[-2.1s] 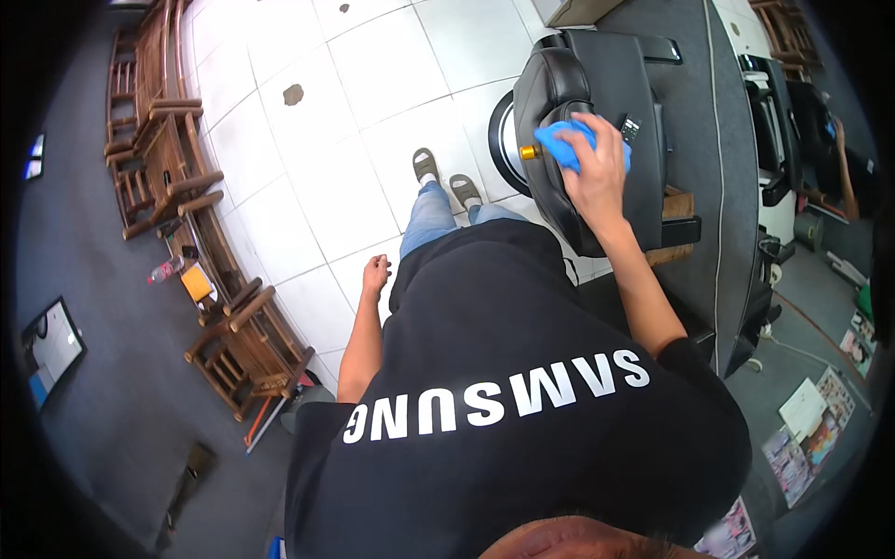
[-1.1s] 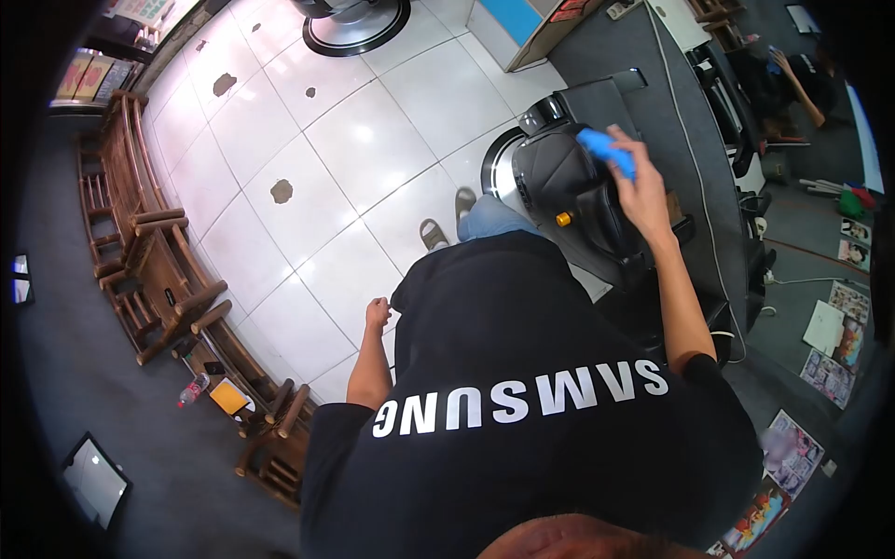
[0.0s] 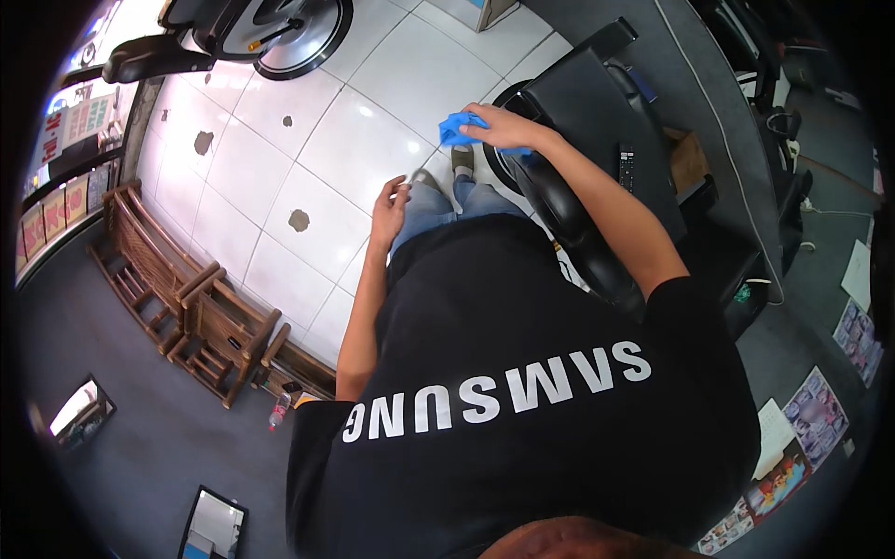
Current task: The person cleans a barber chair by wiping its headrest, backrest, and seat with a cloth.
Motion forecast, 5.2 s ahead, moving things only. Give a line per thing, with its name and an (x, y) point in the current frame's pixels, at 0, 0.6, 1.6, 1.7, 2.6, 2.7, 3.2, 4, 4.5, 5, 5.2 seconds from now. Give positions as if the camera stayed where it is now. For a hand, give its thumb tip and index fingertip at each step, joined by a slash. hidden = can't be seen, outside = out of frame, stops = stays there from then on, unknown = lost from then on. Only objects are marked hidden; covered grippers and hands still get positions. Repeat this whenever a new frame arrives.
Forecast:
blue cleaning cloth: (464, 130) (502, 109) (519, 140) (520, 139) (535, 222) (534, 222) (539, 227) (556, 251) (559, 255) (558, 261) (533, 238)
left hand: (404, 185)/(405, 177) (406, 161)/(405, 155) (525, 147)/(511, 137) (527, 143)/(513, 133) (552, 239)/(533, 214) (546, 239)/(529, 218) (555, 240)/(538, 225) (545, 221)/(545, 235) (544, 225)/(547, 231) (540, 227)/(548, 242) (551, 243)/(541, 237)
right hand: (462, 131)/(463, 114) (509, 111)/(523, 98) (557, 144)/(567, 143) (557, 144)/(567, 146) (626, 223)/(617, 214) (623, 242)/(618, 234) (618, 251)/(617, 242) stops

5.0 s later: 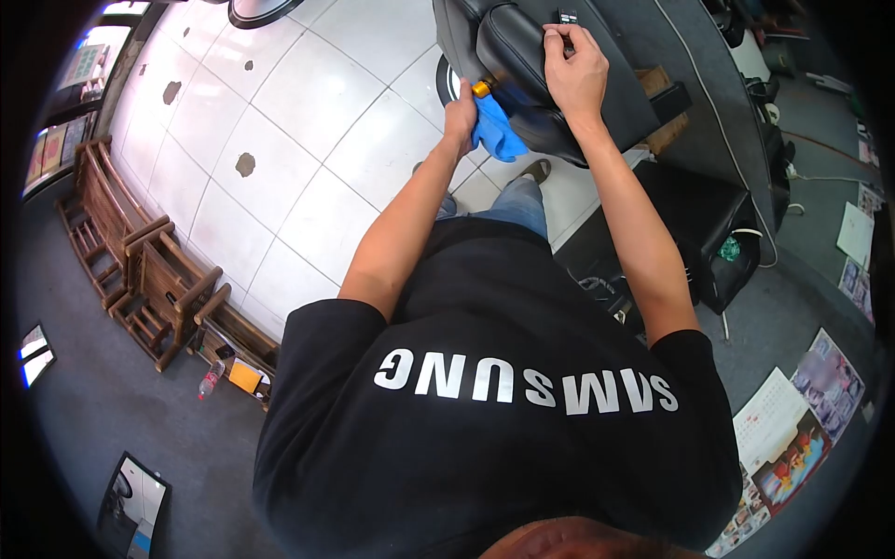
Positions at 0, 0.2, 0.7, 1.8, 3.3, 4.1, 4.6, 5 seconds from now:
blue cleaning cloth: (495, 129) (458, 89) (486, 119) (475, 82) (518, 118) (496, 114) (481, 105) (447, 59)
left hand: (467, 78)/(482, 109) (478, 87)/(471, 97) (487, 86)/(478, 96) (484, 84)/(469, 81) (529, 121)/(532, 115) (505, 112)/(502, 115) (476, 102)/(492, 109) (464, 65)/(462, 68)

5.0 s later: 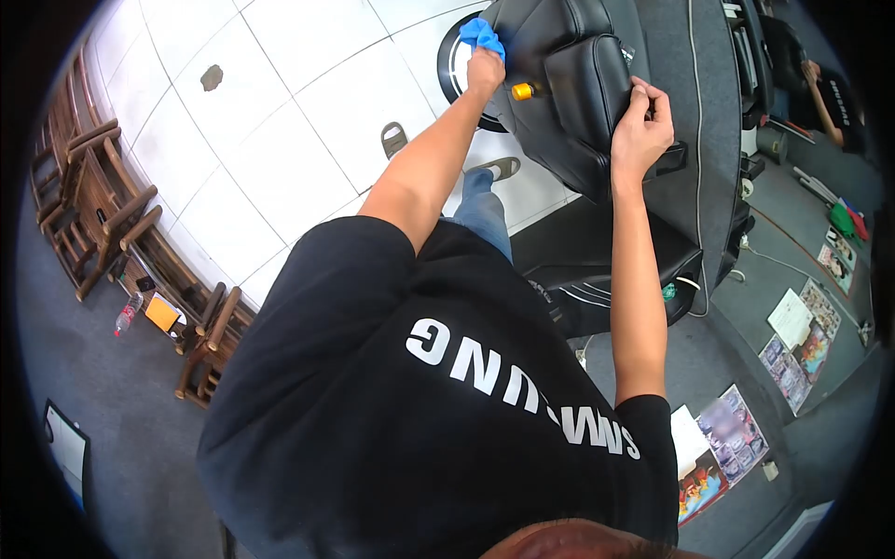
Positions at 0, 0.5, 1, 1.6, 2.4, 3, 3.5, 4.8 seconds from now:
blue cleaning cloth: (481, 36) (545, 205) (467, 164) (508, 259) (624, 194) (555, 292) (639, 194) (529, 148)
left hand: (497, 50)/(491, 51) (546, 197)/(542, 200) (468, 144)/(462, 139) (525, 292)/(512, 261) (379, 339)/(375, 336) (390, 341)/(390, 336) (392, 324)/(386, 317) (460, 324)/(454, 320)
right hand: (643, 88)/(636, 85) (642, 88)/(636, 82) (640, 86)/(635, 82) (534, 267)/(509, 238) (585, 209)/(621, 204) (564, 283)/(560, 281) (620, 209)/(650, 195) (553, 136)/(537, 125)

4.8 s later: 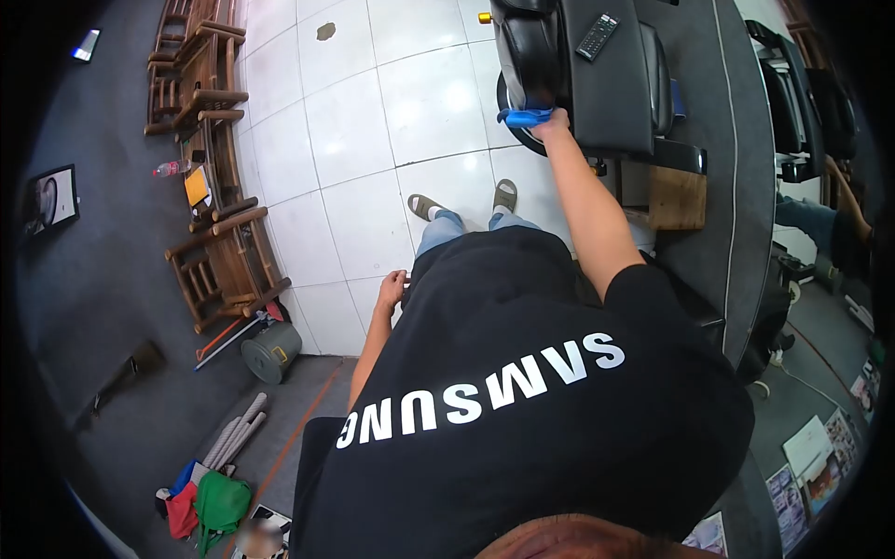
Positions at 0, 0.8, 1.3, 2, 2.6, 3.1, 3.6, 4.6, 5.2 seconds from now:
blue cleaning cloth: (527, 117) (551, 116) (531, 24) outside outside outside outside (523, 13) (525, 19)
left hand: (403, 269)/(404, 269) (388, 241)/(394, 244) (379, 221)/(385, 222) (404, 231)/(406, 231) (426, 204)/(427, 208) (407, 215)/(410, 219) (400, 189)/(403, 192) (377, 198)/(380, 201) (387, 204)/(388, 208)
right hand: (551, 108)/(539, 98) (583, 101)/(570, 96) (521, 30)/(545, 17) outside outside outside (523, 23)/outside (515, 61)/(506, 29) (517, 44)/(512, 10)

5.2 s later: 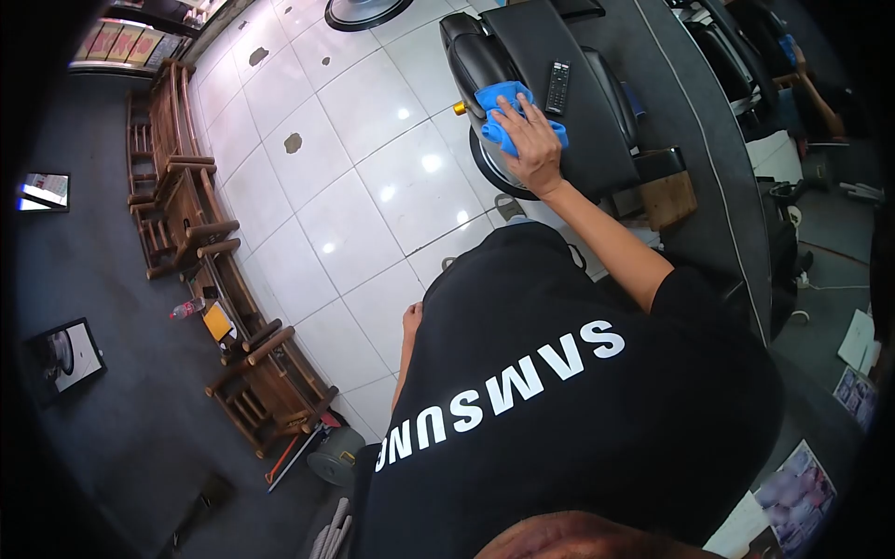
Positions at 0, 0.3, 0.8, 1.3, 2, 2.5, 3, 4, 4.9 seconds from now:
blue cleaning cloth: (509, 115) (527, 55) (499, 111) (506, 122) (516, 126) (496, 55) (452, 14) (448, 9) (455, 14)
left hand: (419, 300)/(420, 303) (415, 293)/(418, 294) (424, 301)/(426, 303) (421, 309)/(423, 311) (392, 336)/(396, 335) (384, 309)/(387, 310) (374, 268)/(378, 270) (358, 250)/(365, 253) (331, 244)/(338, 245)
right hand: (508, 140)/(497, 111) (544, 53)/(549, 48) (504, 163)/(492, 145) (508, 127)/(511, 114) (503, 139)/(515, 124) (451, 39)/(463, 16) (438, 20)/(434, 7) (422, 24)/(426, 19) (441, 11)/(471, 3)

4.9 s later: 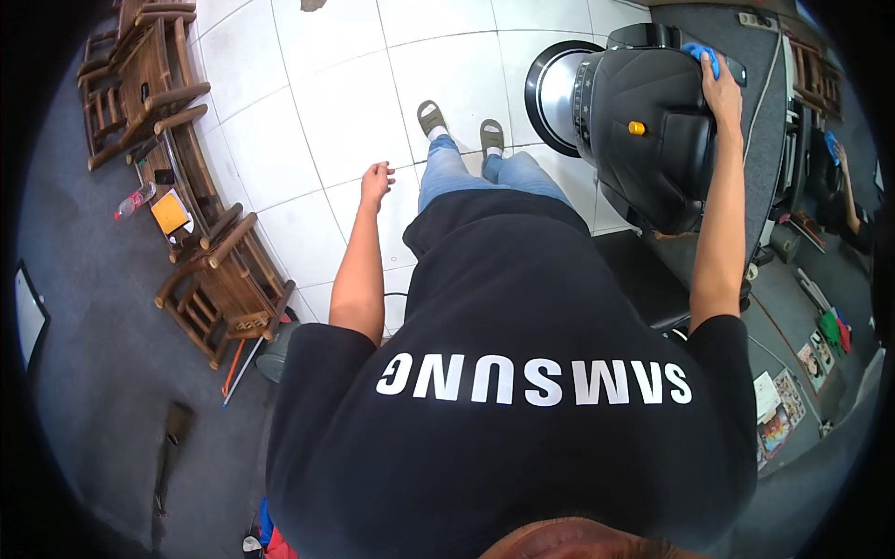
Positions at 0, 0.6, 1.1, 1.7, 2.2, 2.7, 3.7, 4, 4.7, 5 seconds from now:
blue cleaning cloth: (702, 57) (687, 57) (649, 47) (615, 65) (673, 48) (690, 107) (692, 144) (696, 145) (716, 246) (728, 211)
left hand: (384, 164)/(389, 165) (392, 124)/(396, 127) (420, 151)/(420, 153) (432, 127)/(429, 132) (441, 194)/(439, 196) (396, 186)/(399, 182) (410, 187)/(415, 185) (429, 201)/(433, 199) (489, 250)/(489, 247) (499, 265)/(495, 264)
right hand: (702, 53)/(715, 57) (685, 57)/(694, 49) (636, 39)/(635, 42) (613, 68)/(602, 59) (657, 80)/(658, 69) (660, 137)/(665, 134) (675, 154)/(680, 141) (677, 154)/(682, 141) (743, 245)/(733, 238) (704, 194)/(714, 182)

